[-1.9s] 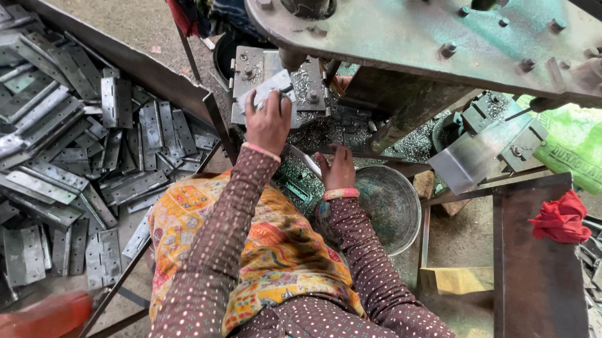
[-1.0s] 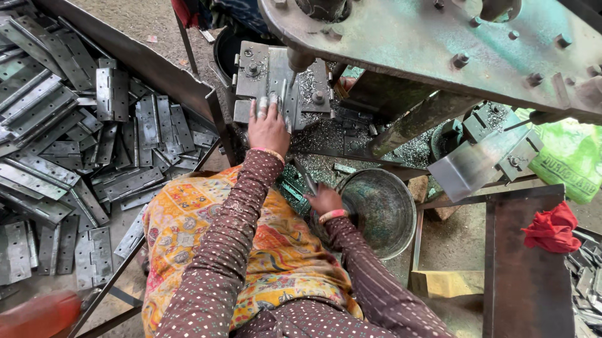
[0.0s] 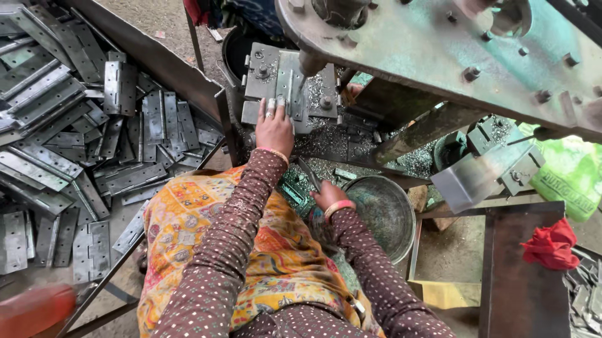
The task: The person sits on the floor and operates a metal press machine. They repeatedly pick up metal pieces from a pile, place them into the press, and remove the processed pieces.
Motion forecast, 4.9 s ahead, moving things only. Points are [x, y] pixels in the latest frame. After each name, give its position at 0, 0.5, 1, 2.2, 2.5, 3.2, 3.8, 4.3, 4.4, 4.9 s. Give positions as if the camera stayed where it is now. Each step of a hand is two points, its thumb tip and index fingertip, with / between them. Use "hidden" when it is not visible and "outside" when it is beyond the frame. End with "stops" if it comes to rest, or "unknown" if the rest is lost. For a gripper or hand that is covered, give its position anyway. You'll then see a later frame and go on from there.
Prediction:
metal press lever handle: [309, 174] [307, 180] [310, 181] [316, 172] [315, 173] [314, 173] [309, 188] [312, 181] [308, 187] [315, 172]
steel hinge: [289, 92] [291, 82] [294, 70] [292, 72] [292, 72] [292, 72] [292, 72] hidden hidden hidden
steel hinge: [119, 88] [119, 88] [119, 88] [125, 80] [140, 109] [293, 125] [294, 110] [293, 100] [292, 100] [293, 85]
left hand: [291, 120]/[283, 113] [292, 115]/[287, 114] [292, 101]/[286, 100] [136, 103]/[125, 86] [136, 123]/[111, 114] [299, 148]/[287, 138] [294, 132]/[286, 118] [298, 118]/[287, 106] [298, 122]/[286, 113] [294, 112]/[289, 109]
right hand: [311, 193]/[321, 193] [309, 196]/[321, 192] [312, 195]/[322, 195] [320, 194]/[333, 192] [318, 191]/[332, 187] [313, 193]/[328, 187] [311, 201]/[321, 197] [314, 196]/[325, 193] [312, 202]/[321, 199] [315, 189]/[328, 189]

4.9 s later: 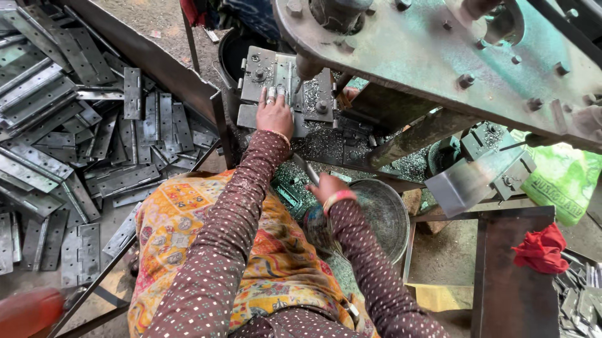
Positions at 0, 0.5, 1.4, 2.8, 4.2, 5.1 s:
metal press lever handle: [309, 170] [309, 166] [309, 164] [304, 173] [300, 184] [306, 175]
steel hinge: [288, 83] [287, 74] [291, 120] [284, 105] [284, 97] [288, 81]
left hand: [288, 110]/[283, 107] [283, 107]/[279, 107] [289, 141]/[286, 132] [286, 123]/[279, 120] [286, 118]/[280, 110] [287, 115]/[284, 119]
right hand: [308, 187]/[322, 187] [308, 187]/[322, 186] [317, 162]/[333, 157] [303, 187]/[320, 180] [304, 195]/[312, 196] [305, 193]/[318, 190]

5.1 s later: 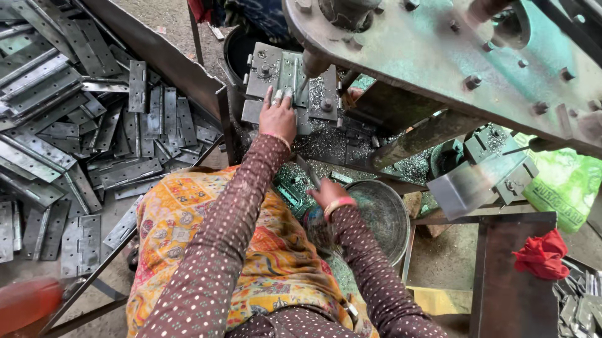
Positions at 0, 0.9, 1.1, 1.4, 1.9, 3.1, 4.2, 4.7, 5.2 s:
steel hinge: [293, 78] [291, 65] [291, 65] [291, 65] [291, 65] [291, 65] hidden hidden hidden
steel hinge: [179, 118] [179, 118] [179, 118] [174, 105] [168, 111] [290, 103] [292, 94] [293, 89] [292, 79]
left hand: [292, 112]/[289, 117] [185, 113]/[169, 100] [180, 119]/[158, 105] [187, 117]/[180, 110] [163, 124]/[146, 116] [290, 125]/[283, 114] [288, 120]/[284, 119] [289, 115]/[283, 111] [292, 100]/[287, 91]

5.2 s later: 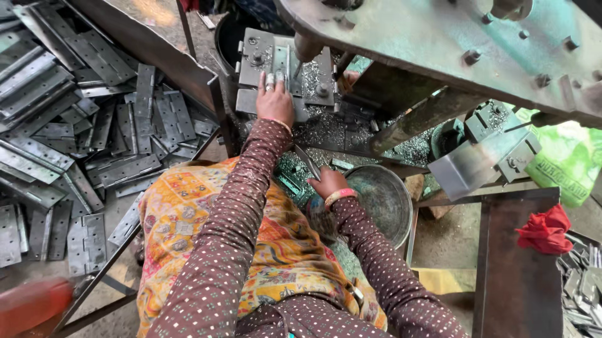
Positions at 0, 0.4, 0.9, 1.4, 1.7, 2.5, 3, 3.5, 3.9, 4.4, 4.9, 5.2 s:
steel hinge: [287, 70] [287, 72] [286, 61] [284, 66] [288, 114] [262, 86] [282, 92] [284, 104] [275, 81] [276, 63] [285, 103] [285, 88]
left hand: [288, 93]/[283, 83] [287, 95]/[282, 84] [285, 91]/[279, 87] [281, 99]/[275, 102] [286, 135]/[282, 127] [279, 105]/[262, 87] [291, 115]/[280, 106] [292, 120]/[282, 108] [276, 107]/[270, 97] [274, 79]/[265, 71] [284, 127]/[273, 121] [287, 107]/[276, 95]
right hand: [308, 180]/[320, 174] [304, 188]/[315, 189] [307, 176]/[322, 173] [306, 171]/[322, 170] [321, 153]/[335, 150] [317, 156]/[329, 154] [303, 178]/[318, 167] [303, 179]/[318, 167] [304, 187]/[315, 184] [309, 179]/[322, 174] stops

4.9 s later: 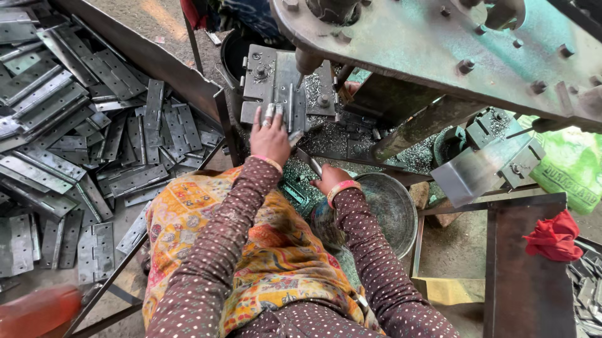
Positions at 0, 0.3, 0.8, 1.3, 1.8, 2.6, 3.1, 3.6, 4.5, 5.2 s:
metal press lever handle: [312, 164] [312, 166] [313, 168] [312, 172] [310, 176] [327, 169] [308, 150] [307, 149] [306, 159] [309, 167]
steel hinge: [289, 109] [289, 94] [289, 91] [293, 79] [290, 66] [285, 62] stops
steel hinge: [182, 129] [182, 129] [182, 129] [182, 129] [182, 129] [182, 129] [182, 129] [179, 108] [278, 117] [285, 106]
left hand: [288, 132]/[278, 127] [292, 113]/[281, 101] [289, 118]/[283, 119] [296, 112]/[288, 109] [287, 97]/[283, 100] [314, 167]/[315, 152] [197, 120]/[177, 105] [189, 115]/[185, 109] [287, 140]/[273, 124] [284, 128]/[279, 115]
right hand: [311, 183]/[325, 176] [313, 184]/[326, 179] [312, 187]/[324, 181] [311, 191]/[323, 188] [309, 194]/[319, 192] [327, 149]/[322, 146] [314, 149]/[323, 134] [315, 147]/[324, 137] [305, 183]/[321, 172] [308, 185]/[320, 180]

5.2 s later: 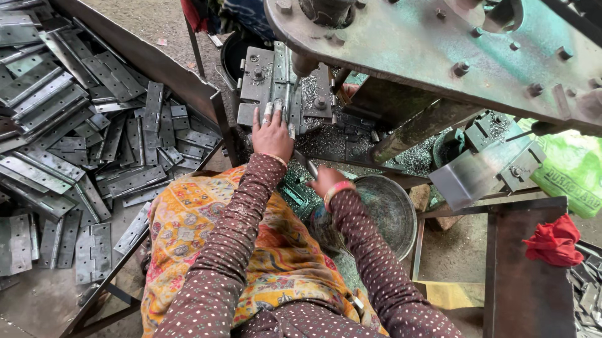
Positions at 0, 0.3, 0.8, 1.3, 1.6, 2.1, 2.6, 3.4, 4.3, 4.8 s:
steel hinge: [286, 107] [285, 106] [286, 95] [287, 78] [287, 77] [285, 67] [291, 127] [260, 100] [287, 100] [285, 92]
left hand: [285, 128]/[280, 115] [285, 127]/[279, 124] [289, 115]/[281, 106] [296, 100]/[285, 95] [293, 112]/[283, 111] [283, 96]/[279, 100] [294, 143]/[288, 135] [275, 121]/[256, 105] [290, 119]/[281, 108] [284, 113]/[280, 106]
right hand: [309, 185]/[321, 180] [308, 195]/[317, 189] [306, 190]/[316, 183] [307, 194]/[315, 190] [307, 191]/[318, 185] [307, 195]/[318, 190] [319, 157]/[331, 153] [315, 164]/[325, 160] [305, 188]/[319, 181] [308, 184]/[323, 175]

